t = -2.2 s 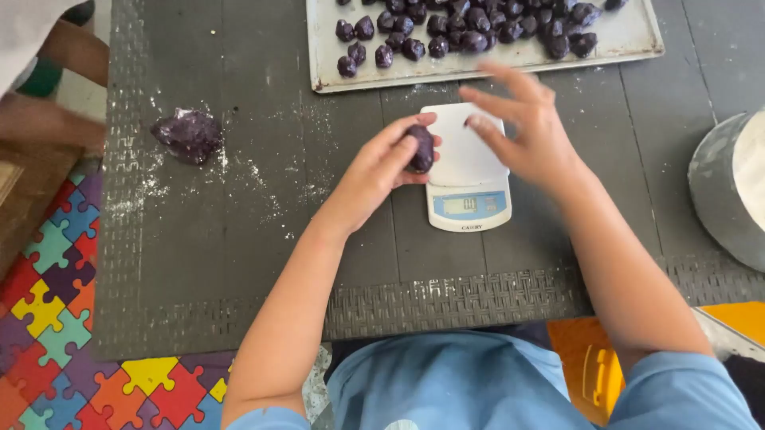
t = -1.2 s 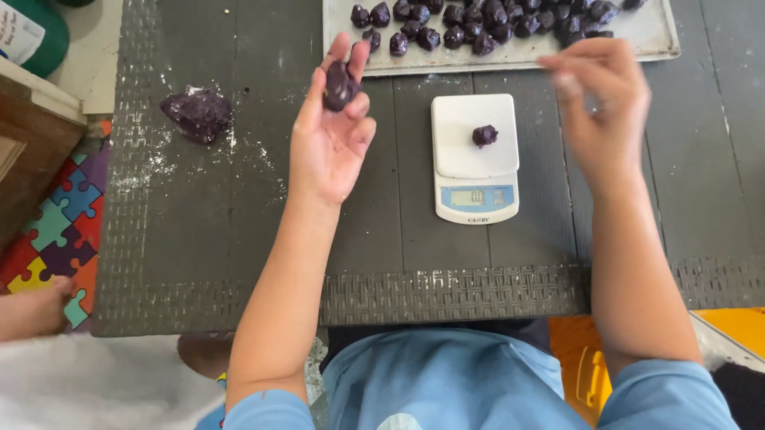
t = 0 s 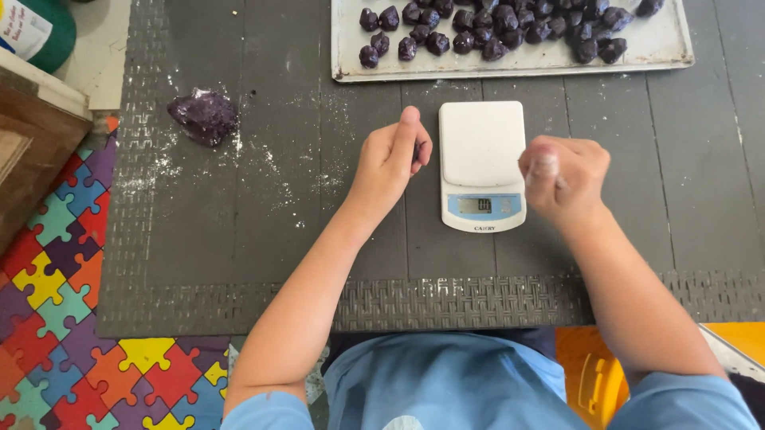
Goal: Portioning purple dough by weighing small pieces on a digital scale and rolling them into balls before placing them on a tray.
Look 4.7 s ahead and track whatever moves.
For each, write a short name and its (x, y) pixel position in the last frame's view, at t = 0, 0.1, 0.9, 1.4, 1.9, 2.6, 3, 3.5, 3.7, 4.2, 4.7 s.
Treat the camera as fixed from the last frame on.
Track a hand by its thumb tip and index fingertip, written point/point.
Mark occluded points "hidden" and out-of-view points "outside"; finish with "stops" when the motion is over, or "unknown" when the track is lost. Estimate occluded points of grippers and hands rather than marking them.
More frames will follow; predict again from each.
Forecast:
purple dough chunk: (417, 150) (425, 147) (420, 136) (423, 116) (434, 162) (412, 117) (492, 132) (496, 146) (496, 146) (497, 147) (520, 135)
large purple dough lump: (204, 117) (204, 117) (204, 117) (204, 117) (204, 117) (204, 117) (204, 117) (210, 117) (249, 114) (392, 153) (358, 210)
small purple dough ball: hidden hidden (542, 111) (489, 136) (472, 152) hidden hidden hidden hidden hidden hidden
left hand: (411, 109)/(427, 163) (418, 115)/(436, 157) (411, 117)/(431, 85) (414, 113)/(435, 95) (460, 148)/(457, 167) (415, 128)/(427, 110) (393, 114)/(407, 71) (234, 112)/(218, 102) (266, 105)/(257, 71) (415, 170)/(412, 140) (370, 211)/(379, 183)
right hand: (548, 154)/(531, 182) (578, 174)/(542, 189) (524, 125)/(544, 98) (537, 118)/(524, 98) (458, 165)/(456, 140) (468, 67)/outside (483, 147)/(476, 116) (590, 103)/(554, 74) (549, 114)/(538, 95) (493, 156)/(485, 141) (509, 143)/(510, 130)

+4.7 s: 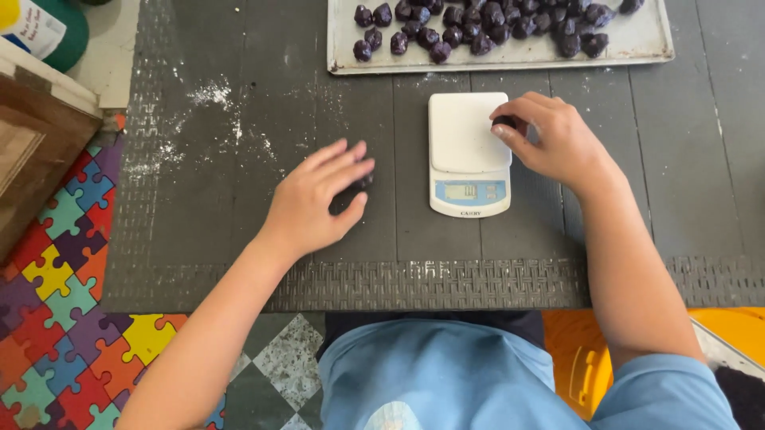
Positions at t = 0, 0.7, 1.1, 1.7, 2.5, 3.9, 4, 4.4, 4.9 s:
purple dough chunk: (504, 123) (486, 117) hidden hidden hidden hidden hidden hidden hidden
large purple dough lump: (348, 191) (392, 159) (409, 138) (376, 126) (340, 113) stops
purple dough log: hidden hidden hidden (470, 68) (436, 97) (440, 89) (425, 116) (425, 141) (399, 129)
left hand: (361, 194)/(370, 167) (382, 137)/(390, 113) (378, 100)/(409, 82) (372, 88)/(370, 49) (385, 82)/(413, 41) (429, 78)/(440, 58) (411, 67)/(443, 97) (445, 137)/(439, 160) (393, 91)/(433, 111)
right hand: (495, 131)/(496, 119) (487, 123)/(483, 106) (380, 126)/(398, 126) (482, 15)/(465, 40) (455, 6)/(422, 44) (488, 74)/(454, 24) (487, 73)/(471, 30) (443, 150)/(436, 120) (511, 104)/(522, 69)

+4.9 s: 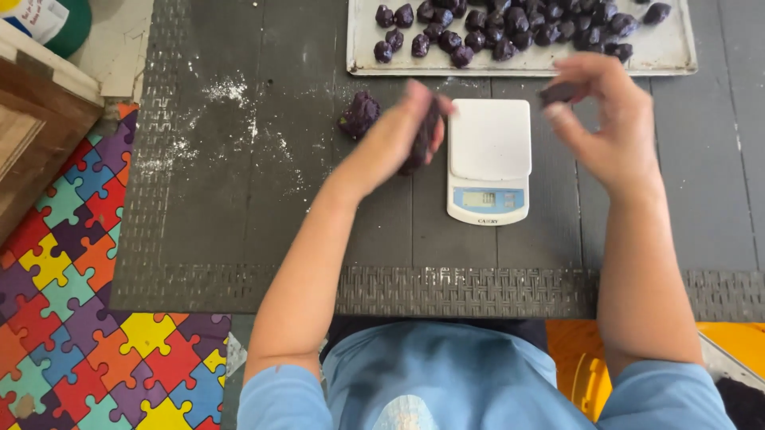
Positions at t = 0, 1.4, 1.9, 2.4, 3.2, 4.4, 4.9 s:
purple dough log: (422, 134) (432, 121) (449, 152) (434, 126) (386, 120) (401, 109) (453, 149)
small purple dough ball: (558, 93) (510, 115) (488, 143) (549, 99) (510, 128) outside hidden
left hand: (420, 95)/(457, 117) (452, 116)/(464, 106) (469, 143)/(471, 161) (436, 103)/(456, 108) (380, 66)/(393, 102) (389, 75)/(428, 85) (469, 145)/(476, 165)
right hand: (537, 113)/(551, 78) (493, 116)/(488, 104) (469, 149)/(471, 142) (545, 103)/(562, 79) (515, 119)/(525, 66) outside (468, 155)/(456, 139)

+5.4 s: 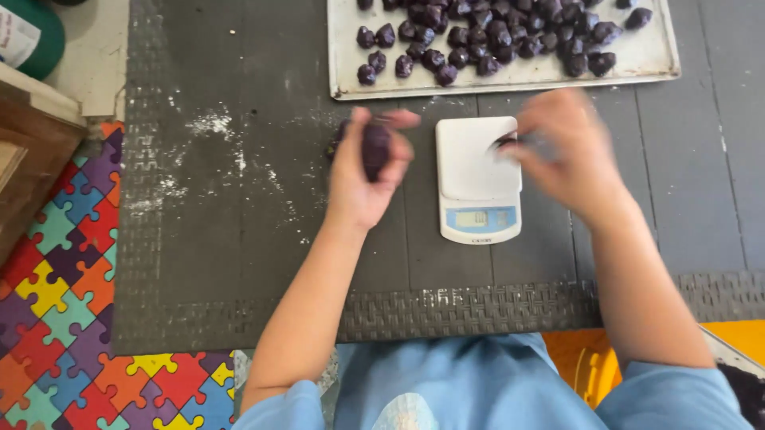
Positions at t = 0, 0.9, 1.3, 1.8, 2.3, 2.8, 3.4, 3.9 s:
purple dough log: (375, 149) (441, 187) (422, 157) (386, 144) (399, 157) (433, 163) (448, 195) (378, 135)
small purple dough ball: (508, 142) (490, 153) (490, 153) (490, 153) (538, 144) (482, 163) stops
left hand: (358, 115)/(407, 115) (473, 177)/(464, 198) (406, 129)/(443, 153) (394, 130)/(397, 102) (394, 118)/(416, 144) (444, 153)/(451, 115) (466, 186)/(471, 133) (364, 120)/(386, 105)
right hand: (509, 152)/(519, 128) (464, 194)/(465, 179) (521, 133)/(536, 126) (519, 136)/(524, 90) (518, 155)/(513, 146) (495, 163)/(496, 113) (475, 190)/(474, 183) (511, 147)/(502, 144)

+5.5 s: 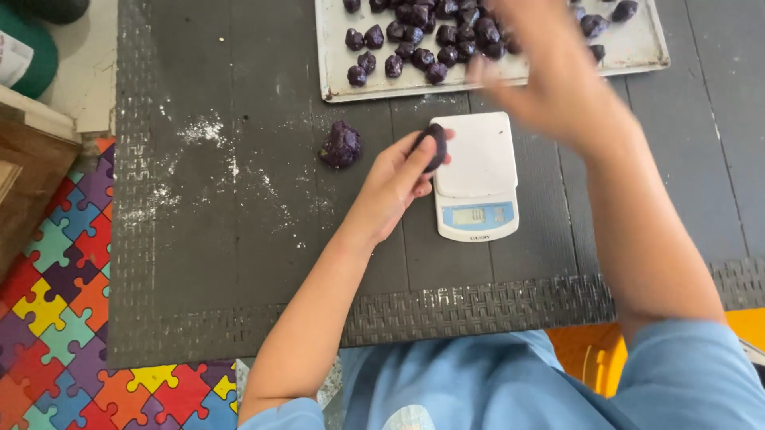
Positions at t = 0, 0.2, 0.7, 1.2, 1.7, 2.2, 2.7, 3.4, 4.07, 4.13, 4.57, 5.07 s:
purple dough log: (430, 147) (453, 182) (443, 185) (366, 134) (427, 165) (416, 182) (364, 145) (440, 185) (371, 154) (370, 153) (362, 153) (429, 150)
small purple dough ball: hidden hidden (496, 163) (476, 148) (471, 157) (512, 177) (485, 151) (477, 176) (492, 151) (492, 151) (514, 140) hidden
left hand: (432, 140)/(454, 136) (461, 173)/(475, 180) (468, 177)/(464, 201) (354, 111)/(377, 89) (456, 158)/(445, 147) (455, 169)/(451, 185) (355, 112)/(361, 134) (466, 170)/(461, 194) (357, 112)/(359, 161) (358, 115)/(359, 156) (345, 109)/(365, 136) (414, 132)/(431, 122)
right hand: (472, 58)/outside (467, 193)/(443, 160) (501, 170)/(490, 161) (549, 108)/(543, 91) (463, 171)/(470, 142) (492, 183)/(494, 165) (531, 137)/(511, 105) (469, 184)/(466, 167) (573, 119)/(532, 98) (554, 120)/(527, 108) (488, 142)/(503, 125) (486, 25)/outside

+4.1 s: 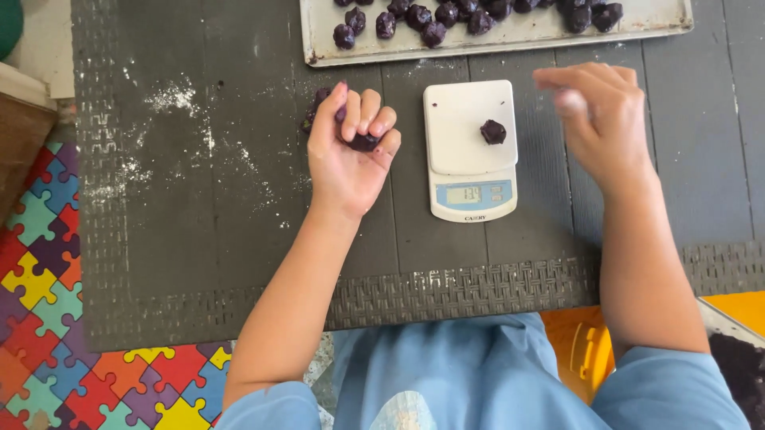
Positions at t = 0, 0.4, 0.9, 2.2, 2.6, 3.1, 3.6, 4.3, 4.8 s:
purple dough log: (357, 133) (348, 133) (424, 130) (377, 90) (403, 144) (428, 166) (384, 150) (386, 121) (405, 118)
small purple dough ball: (493, 131) (518, 119) hidden hidden hidden hidden hidden hidden hidden
small purple dough ball: hidden hidden hidden (477, 127) (466, 136) (482, 160) (479, 135) (518, 107) hidden
left hand: (343, 88)/(345, 136) (329, 81)/(352, 113) (406, 109)/(426, 97) (361, 82)/(373, 42) (440, 129)/(429, 134) (468, 159)/(464, 164) (385, 96)/(377, 144) (385, 97)/(382, 79) (395, 103)/(425, 113)
right hand: (564, 97)/(534, 83) (490, 121)/(506, 102) outside (539, 98)/(528, 78) (466, 152)/(475, 126) (463, 168)/(461, 152) (549, 89)/(536, 55) (518, 108)/(501, 110) outside

